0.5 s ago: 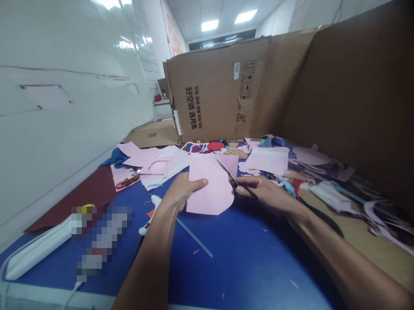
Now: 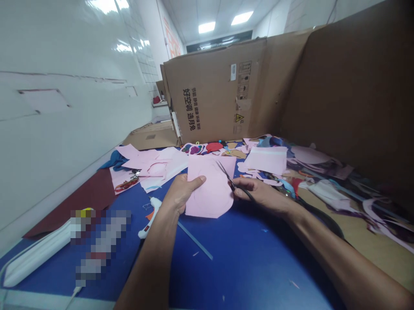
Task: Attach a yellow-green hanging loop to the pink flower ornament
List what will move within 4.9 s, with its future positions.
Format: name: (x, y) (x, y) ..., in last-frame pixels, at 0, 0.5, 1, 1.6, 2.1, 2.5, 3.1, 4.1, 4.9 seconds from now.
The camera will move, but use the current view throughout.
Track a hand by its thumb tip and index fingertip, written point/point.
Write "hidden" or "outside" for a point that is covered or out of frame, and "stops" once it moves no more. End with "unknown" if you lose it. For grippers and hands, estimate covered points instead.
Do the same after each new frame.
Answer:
right hand: (231, 193)/(226, 190) (232, 192)/(225, 189) (233, 193)/(223, 188) (232, 195)/(223, 188) (233, 195)/(224, 188) (233, 195)/(224, 187) (234, 194)/(224, 186) (236, 186)/(241, 199) (234, 191)/(226, 192)

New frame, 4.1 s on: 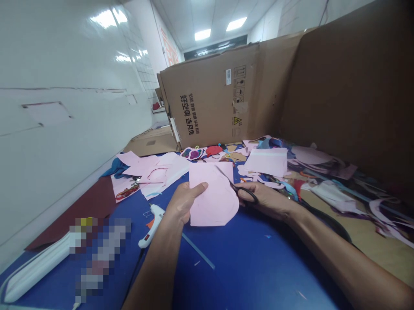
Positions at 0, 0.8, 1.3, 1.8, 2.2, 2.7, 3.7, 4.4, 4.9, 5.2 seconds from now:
pink paper sheet with traced outline: (213, 194) (212, 195) (212, 196) (213, 196) (212, 198) (212, 201) stops
right hand: (235, 191)/(242, 204) (234, 196)/(227, 197) (235, 198)/(224, 193) (234, 198)/(224, 194) (234, 199)/(227, 199) (235, 200)/(227, 201) (235, 198)/(231, 206) (235, 195)/(229, 203) (235, 195)/(226, 200) (236, 197)/(226, 200)

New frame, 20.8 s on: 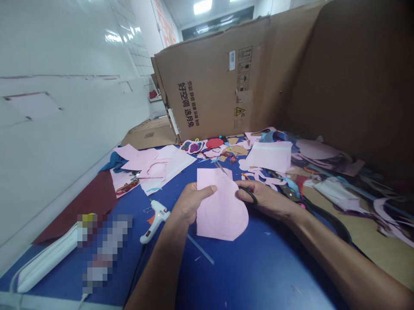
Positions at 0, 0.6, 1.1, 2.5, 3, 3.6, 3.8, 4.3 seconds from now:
pink paper sheet with traced outline: (219, 205) (218, 203) (221, 212) (225, 189) (218, 167) (212, 168) (208, 170) (199, 167)
small black-handled scissors: (237, 185) (236, 183) (251, 171) (255, 176) (251, 166) (246, 170) (241, 174) (244, 173)
left hand: (221, 188)/(220, 185) (218, 188)/(218, 185) (226, 198)/(224, 197) (212, 174)/(217, 180) (222, 177)/(219, 173) (226, 180)/(223, 178) (222, 179)/(221, 178) (211, 176)/(210, 176)
right hand: (233, 197)/(222, 192) (232, 193)/(224, 193) (249, 173)/(240, 172) (251, 180)/(242, 172) (246, 168)/(241, 162) (240, 174)/(233, 165) (235, 177)/(231, 168) (236, 175)/(232, 165)

